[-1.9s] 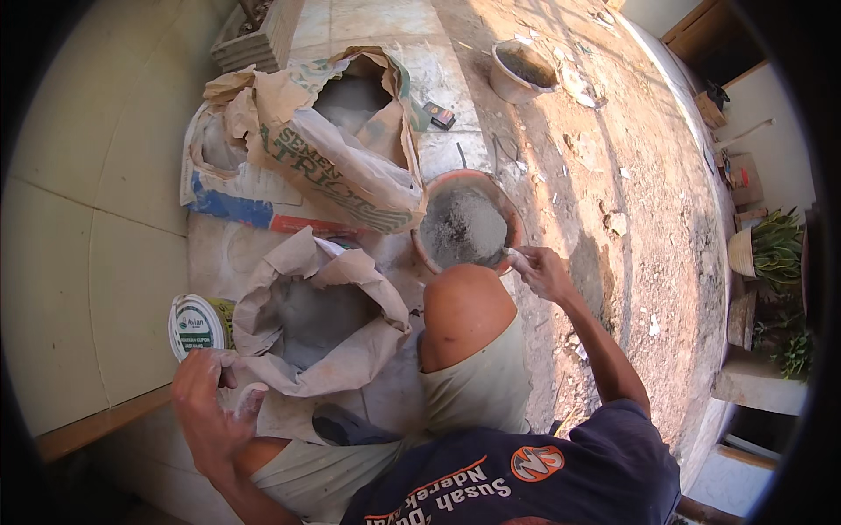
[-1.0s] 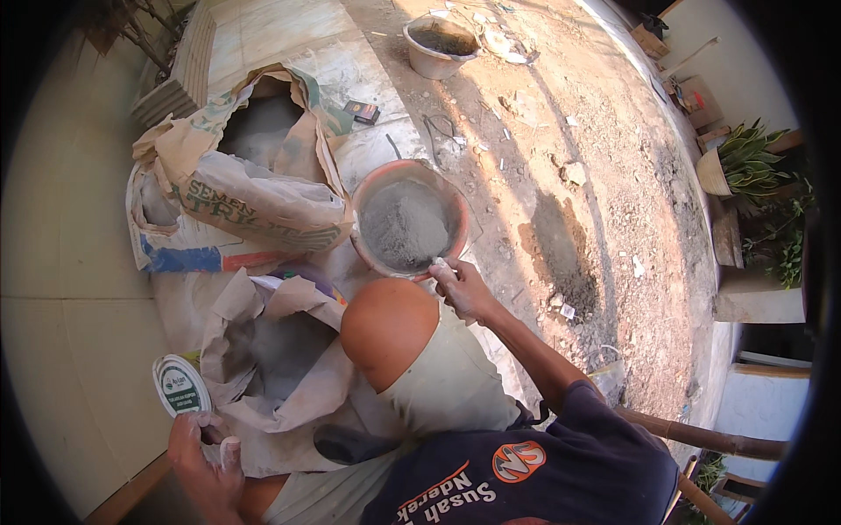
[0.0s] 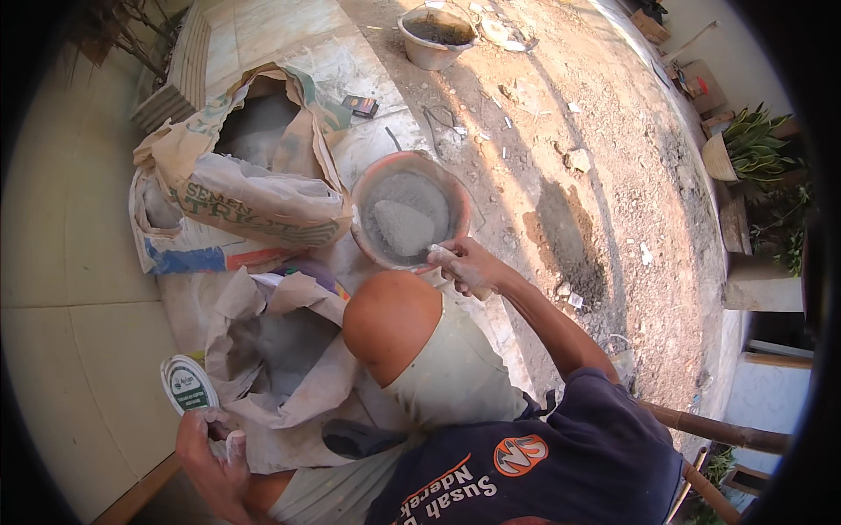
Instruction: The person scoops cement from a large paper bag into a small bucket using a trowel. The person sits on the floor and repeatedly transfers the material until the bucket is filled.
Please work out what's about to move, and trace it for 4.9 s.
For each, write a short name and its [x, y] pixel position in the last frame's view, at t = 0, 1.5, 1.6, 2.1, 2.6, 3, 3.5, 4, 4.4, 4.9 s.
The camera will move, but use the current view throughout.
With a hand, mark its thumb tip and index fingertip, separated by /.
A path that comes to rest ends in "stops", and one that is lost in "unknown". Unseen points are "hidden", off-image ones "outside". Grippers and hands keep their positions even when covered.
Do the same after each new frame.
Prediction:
metal cement trowel: [415, 236] [441, 212] [442, 206] [449, 188] [328, 85] [124, 219] [156, 228] [160, 301] [305, 330] [312, 307]
left hand: [238, 430]/[218, 423] [246, 434]/[222, 427] [245, 435]/[221, 428] [262, 431]/[233, 414] [293, 428]/[252, 413] [333, 405]/[309, 389] [342, 468]/[290, 445] [402, 509]/[363, 496] [362, 469]/[352, 466] [344, 472]/[326, 472]
right hand: [432, 255]/[434, 267] [467, 237]/[474, 223] [467, 236]/[473, 221] [464, 227]/[473, 212] [363, 148]/[379, 111] [164, 221]/[168, 197] [193, 226]/[183, 205] [200, 306]/[188, 259] [322, 316]/[329, 292] [335, 296]/[331, 285]

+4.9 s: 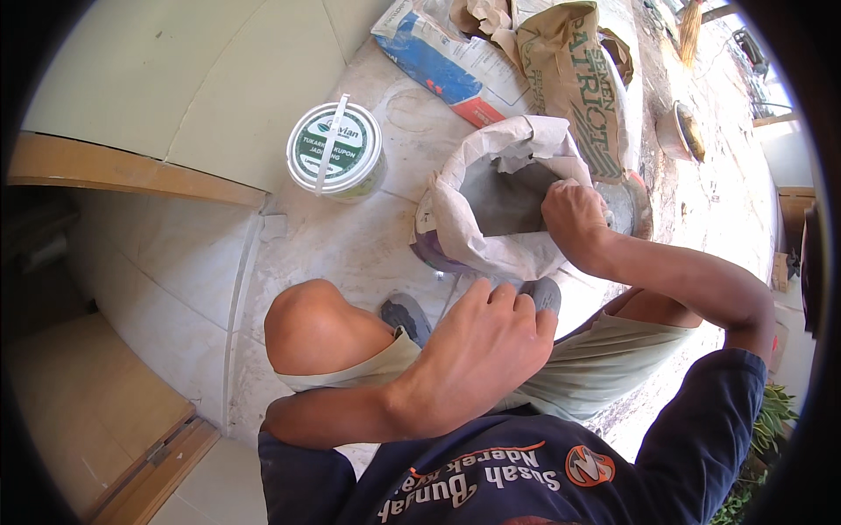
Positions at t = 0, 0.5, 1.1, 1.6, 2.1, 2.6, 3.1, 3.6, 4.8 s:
metal cement trowel: [536, 199] [497, 199] [497, 200] [480, 215] [473, 204] [514, 207] [597, 194] [636, 232] [615, 229]
left hand: [518, 346]/[511, 332] [501, 348]/[500, 336] [513, 348]/[517, 341] [519, 358]/[521, 332] [510, 355]/[524, 319] [523, 351]/[524, 314] [507, 302]/[503, 268] [519, 297]/[514, 265] [525, 300]/[517, 269]
right hand: [568, 211]/[568, 202] [526, 207]/[530, 206] [517, 217]/[518, 209] [489, 224]/[502, 217] [482, 221]/[497, 212] [545, 215]/[558, 212] [642, 215]/[636, 207] [651, 250]/[649, 260] [631, 246]/[631, 251]

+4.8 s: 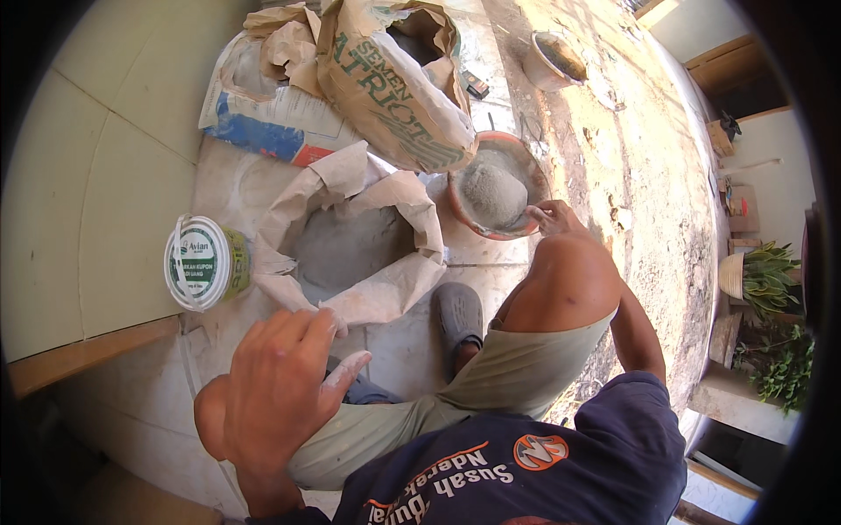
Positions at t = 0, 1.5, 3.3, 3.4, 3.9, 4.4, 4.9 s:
metal cement trowel: [505, 198] [490, 170] [347, 272] [347, 271] [361, 249] [395, 221] [521, 198]
left hand: [358, 362]/[331, 340] [355, 361]/[331, 324] [359, 341]/[360, 339] [359, 342]/[361, 339] [347, 323]/[335, 307] [191, 276]/[180, 261] [221, 285]/[204, 264]
right hand: [528, 207]/[533, 210] [537, 185]/[546, 210] [361, 277]/[371, 261] [361, 276]/[371, 259] [396, 250]/[408, 233] [454, 217]/[455, 205] [551, 204]/[560, 221]

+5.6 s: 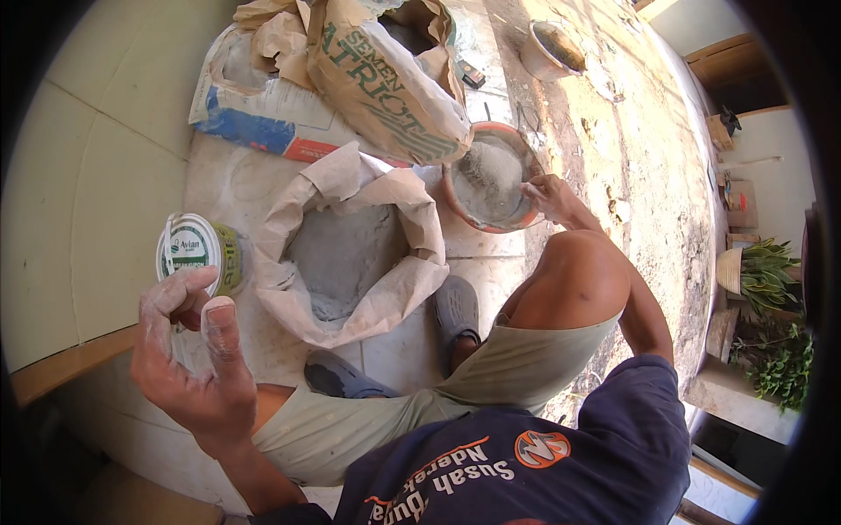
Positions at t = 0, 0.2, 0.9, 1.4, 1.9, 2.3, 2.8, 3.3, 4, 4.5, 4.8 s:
metal cement trowel: [503, 175] [494, 175] [496, 176] [503, 186] [502, 184] [580, 253] outside outside hidden hidden hidden
left hand: [221, 296]/[200, 276] [222, 296]/[202, 279] [245, 292]/[221, 277] [260, 294]/[229, 277] [280, 258]/[262, 247] [265, 376]/[247, 365] [87, 423]/[99, 429] [40, 365]/[49, 350] unknown
right hand: [517, 184]/[525, 191] [511, 188]/[519, 194] [511, 194]/[516, 197] [515, 206]/[521, 219] [522, 197]/[516, 214] [585, 271]/[576, 293] outside outside unknown

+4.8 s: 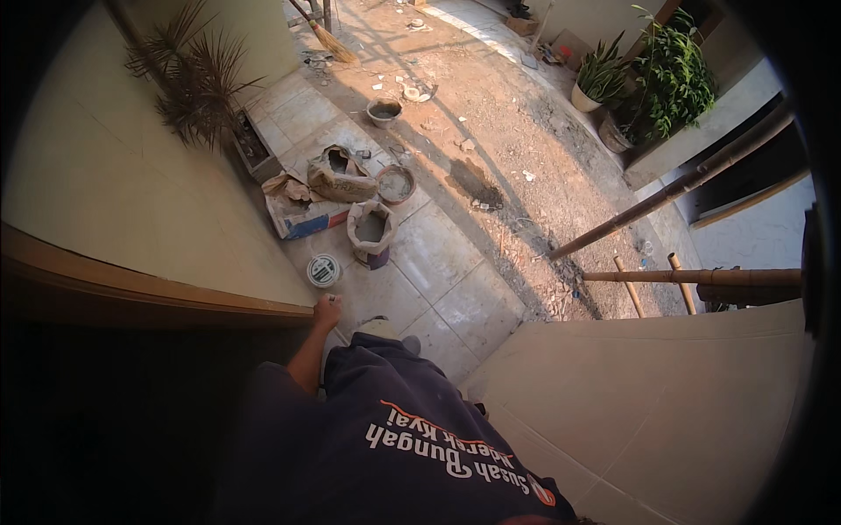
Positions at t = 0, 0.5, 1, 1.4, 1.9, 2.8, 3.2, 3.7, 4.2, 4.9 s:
metal cement trowel: hidden hidden [459, 417] [450, 425] [458, 393] [471, 332] [459, 205] [368, 155] [349, 168] [353, 174]
left hand: [339, 297]/[334, 301] [327, 330]/[322, 334] [329, 320]/[324, 322] [328, 326]/[322, 330] [320, 331]/[315, 333] [307, 293]/[305, 300] [306, 240]/[305, 247] [334, 198]/[335, 203] [367, 185]/[364, 186] [366, 179]/[364, 179]
right hand: [478, 398]/[475, 403] [464, 410]/[459, 415] [472, 401]/[464, 407] [459, 418]/[451, 421] [458, 414]/[449, 419] [475, 333]/[467, 345] [463, 215]/[463, 223] [375, 162]/[380, 161] [348, 170]/[351, 171] [346, 175]/[349, 174]

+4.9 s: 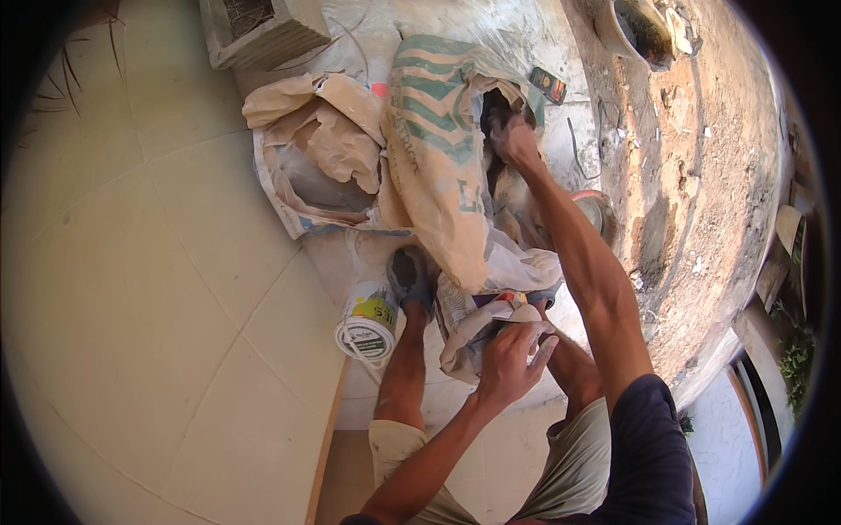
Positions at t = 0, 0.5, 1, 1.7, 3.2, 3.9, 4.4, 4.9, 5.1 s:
metal cement trowel: [499, 129] hidden hidden [492, 152] [585, 252] [575, 241] [582, 251] stops
right hand: [482, 122]/[489, 118] [478, 116]/[482, 114] [462, 112]/[469, 107] [507, 179]/[513, 172] [588, 275]/[587, 272] [578, 266]/[576, 265] [582, 273]/[573, 281] [579, 273]/[565, 282] [588, 276]/[574, 283]

